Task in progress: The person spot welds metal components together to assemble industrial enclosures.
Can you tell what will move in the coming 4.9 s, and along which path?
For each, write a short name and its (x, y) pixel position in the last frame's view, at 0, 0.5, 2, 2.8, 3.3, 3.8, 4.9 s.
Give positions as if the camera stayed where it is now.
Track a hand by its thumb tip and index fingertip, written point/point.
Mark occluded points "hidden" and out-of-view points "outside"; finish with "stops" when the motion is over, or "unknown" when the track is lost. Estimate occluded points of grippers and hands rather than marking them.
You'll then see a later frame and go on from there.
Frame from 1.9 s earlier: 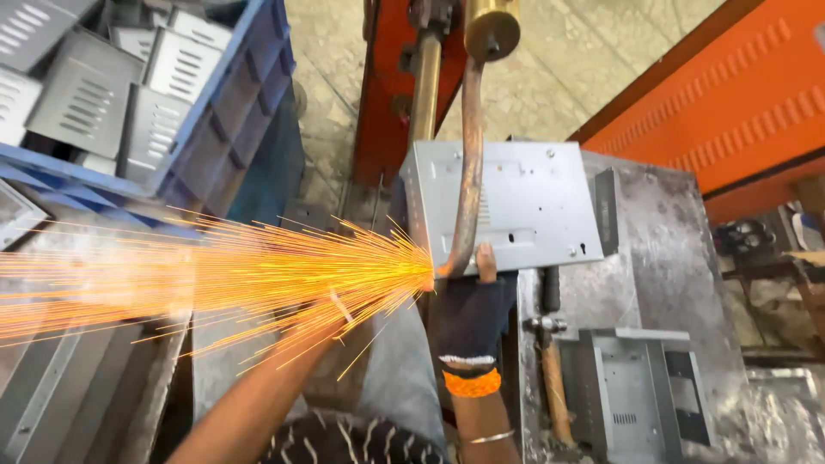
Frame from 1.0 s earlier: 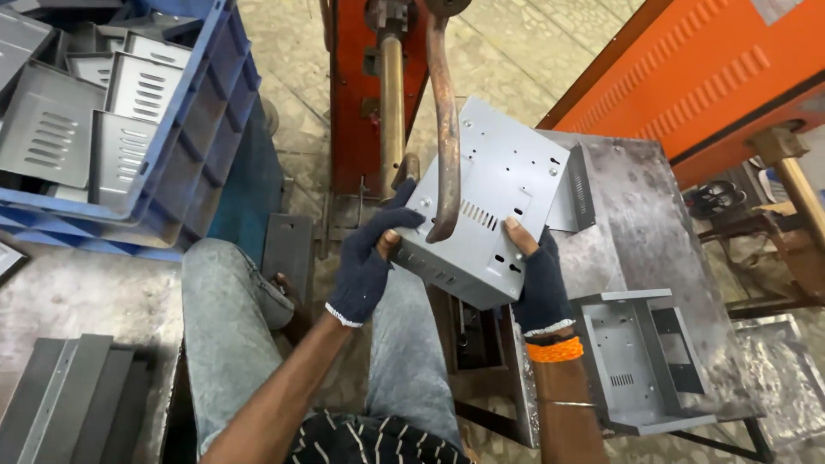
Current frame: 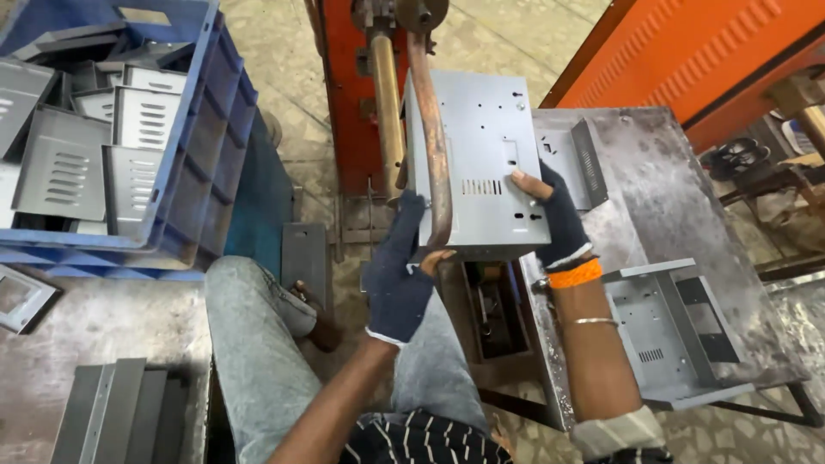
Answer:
grey sheet-metal enclosure: (474, 161) (452, 160) (449, 174) (434, 250) (422, 253) (427, 259) (422, 213)
ball-peen hammer with wooden handle: (564, 332) (564, 332) (564, 332) (587, 329) (505, 335) (493, 338) (578, 335)
left hand: (446, 250)/(417, 201) (447, 246)/(413, 212) (394, 233)/(366, 197) (400, 232)/(380, 254) (380, 274)/(376, 290) (388, 280)/(380, 309) (354, 246)/(345, 236)
right hand: (519, 173)/(504, 157) (501, 156)/(485, 138) (492, 202)/(468, 184) (549, 302)/(579, 295) (492, 316)/(500, 303) (472, 328)/(480, 314) (556, 298)/(565, 268)

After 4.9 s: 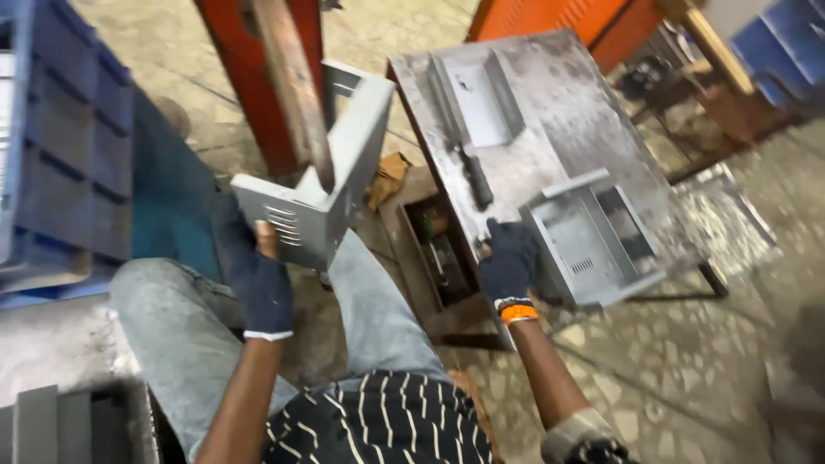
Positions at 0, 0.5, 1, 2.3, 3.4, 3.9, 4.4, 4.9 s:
grey sheet-metal enclosure: (333, 180) (323, 187) (309, 167) (310, 179) (202, 169) (201, 166) (226, 165) (228, 155)
ball-peen hammer with wooden handle: (503, 277) hidden hidden hidden (514, 289) stops
left hand: (261, 223)/(255, 215) (311, 199)/(278, 146) (328, 208)/(302, 134) (254, 176)/(311, 166) (300, 150)/(271, 161) (298, 151)/(278, 158) (300, 134)/(286, 140) (311, 143)/(282, 159)
right hand: (484, 247)/(488, 217) (360, 155)/(373, 171) (369, 149)/(388, 169) (367, 148)/(380, 159) (333, 202)/(353, 138) (335, 202)/(353, 144) (374, 169)/(367, 133) (384, 166)/(355, 158)

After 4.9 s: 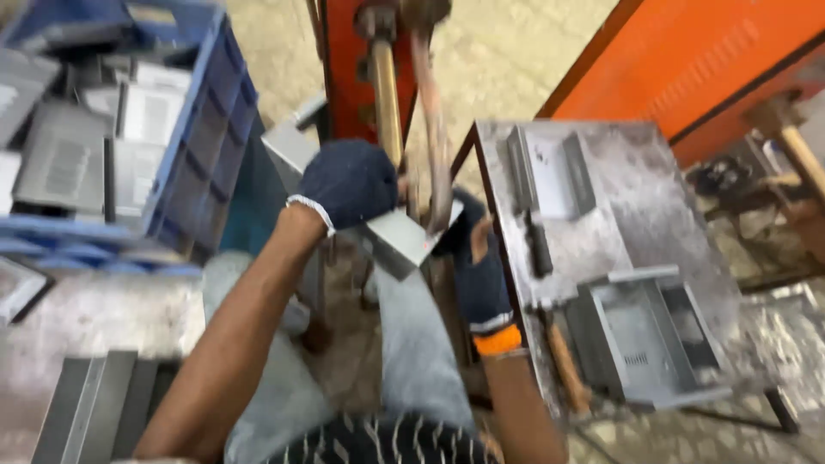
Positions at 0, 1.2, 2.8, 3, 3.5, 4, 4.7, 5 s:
grey sheet-metal enclosure: (374, 217) (723, 334) hidden hidden (657, 337) stops
grey perforated sheet-metal chassis: (103, 406) hidden hidden (568, 187) (442, 216) (460, 235) (443, 211) (452, 192)
grey louvered end panel: (139, 178) (139, 178) (139, 178) (93, 139) (178, 228) (366, 265) (361, 253) (368, 220)
left hand: (402, 189)/(371, 198) (487, 342)/(485, 333) (126, 173)/(113, 163) (94, 144)/(76, 127) (223, 210)/(252, 205) (344, 227)/(383, 227) (344, 224)/(364, 203) (413, 288)/(346, 199)
right hand: (470, 223)/(438, 208) (632, 323)/(664, 315) unknown

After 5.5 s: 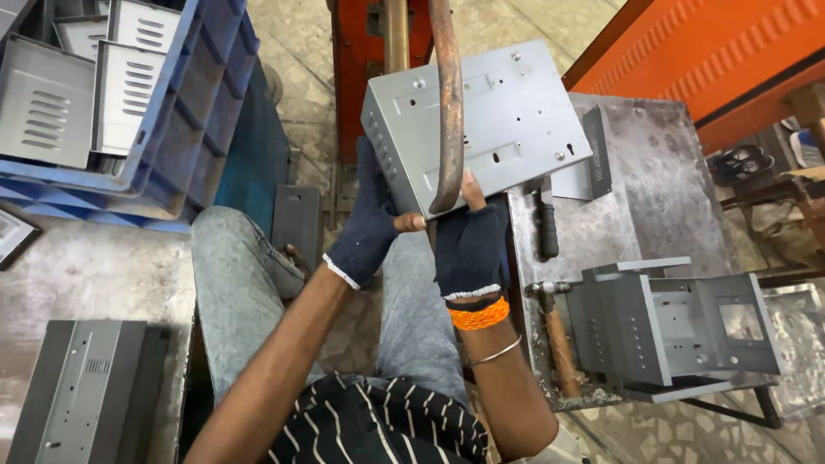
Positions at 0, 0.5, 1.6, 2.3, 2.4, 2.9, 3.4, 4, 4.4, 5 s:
grey perforated sheet-metal chassis: (480, 129) (474, 133) (489, 168) (492, 155) (498, 150) (467, 142) (439, 136) (416, 119) (454, 145) (453, 226)
grey louvered end panel: (385, 148) (382, 156) (449, 251) (460, 247) (466, 241) (474, 231) (426, 231) (389, 215) (427, 233) (393, 207)
left hand: (426, 227)/(364, 135) (424, 229)/(361, 142) (396, 202)/(418, 184) (405, 209)/(422, 198) (411, 205)/(424, 189) (443, 228)/(407, 174) (389, 225)/(363, 170) (345, 202)/(328, 152) (386, 211)/(366, 161) (406, 188)/(390, 157)
right hand: (471, 180)/(460, 153) (468, 182)/(460, 159) (523, 199)/(510, 180) (522, 190)/(519, 165) (529, 185)/(521, 162) (513, 150)/(494, 138) (489, 169)/(473, 154) (464, 166)/(450, 146) (492, 178)/(478, 164) (459, 177)/(458, 187)

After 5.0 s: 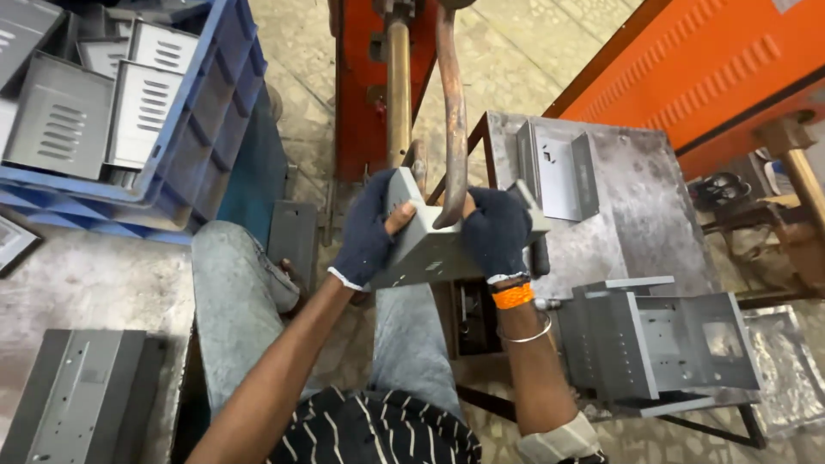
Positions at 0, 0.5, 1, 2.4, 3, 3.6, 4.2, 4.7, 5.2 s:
ball-peen hammer with wooden handle: (554, 335) (560, 347) (499, 335) (501, 402) (550, 345) stops
grey perforated sheet-metal chassis: (454, 245) (457, 234) (442, 252) (459, 244) (481, 216) (494, 235) (484, 238) (487, 200) (473, 245)
grey louvered end panel: (397, 226) (396, 252) (394, 260) (394, 260) (409, 227) (421, 223) (412, 228) (408, 196) (398, 239)
left hand: (411, 208)/(396, 179) (405, 220)/(395, 216) (410, 216)/(395, 231) (374, 245)/(395, 233) (399, 214)/(387, 177) (434, 243)/(419, 160) (428, 249)/(419, 175) (392, 183)/(417, 164) (319, 202)/(384, 189)
right hand: (460, 199)/(459, 209) (537, 294)/(560, 289) (493, 297)/(494, 288) (483, 348)/(495, 335) (539, 237)/(556, 212) (478, 207)/(482, 221) (467, 208)/(473, 226) (457, 172)/(472, 196) (454, 214)/(460, 230)

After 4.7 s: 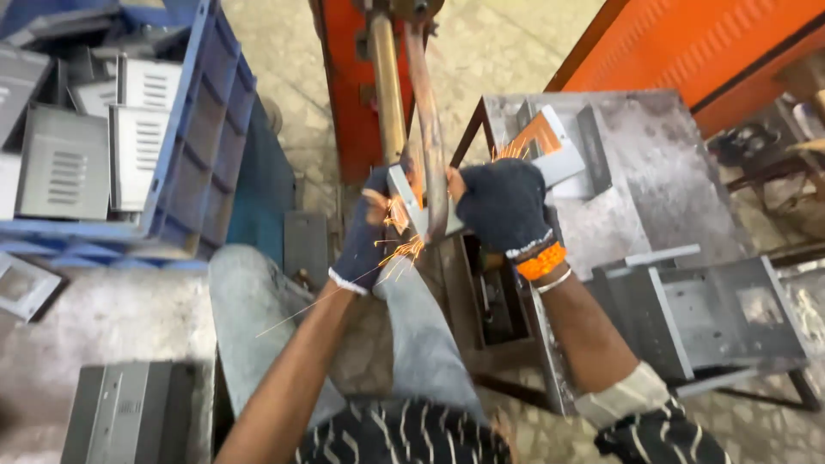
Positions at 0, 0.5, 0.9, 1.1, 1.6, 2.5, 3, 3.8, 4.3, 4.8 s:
grey perforated sheet-metal chassis: (483, 200) (473, 259) (393, 297) (341, 231) (347, 207) (352, 191) (367, 215) (776, 298) (706, 288) (647, 287)
grey louvered end panel: (402, 206) (396, 253) (457, 293) (447, 239) (451, 223) (458, 196) (455, 218) outside hidden hidden
grey perforated sheet-metal chassis: (122, 412) (122, 412) (122, 412) (122, 412) (122, 412) (122, 412) (122, 412) (122, 412) (122, 412) (100, 441)
left hand: (382, 197)/(408, 172) (311, 226)/(377, 202) (370, 260)/(359, 274) (403, 205)/(368, 220) (401, 189)/(376, 197) (401, 173)/(392, 174) (401, 184)/(388, 186) outside (467, 341)/(473, 329) (157, 426)/(131, 420)
right hand: (448, 176)/(468, 198) (449, 221)/(458, 236) (507, 255)/(494, 250) (448, 256)/(463, 204) (431, 244)/(452, 186) (459, 204)/(459, 167) (485, 205)/(454, 199) outside (688, 291)/(683, 309) (212, 348)/(225, 339)

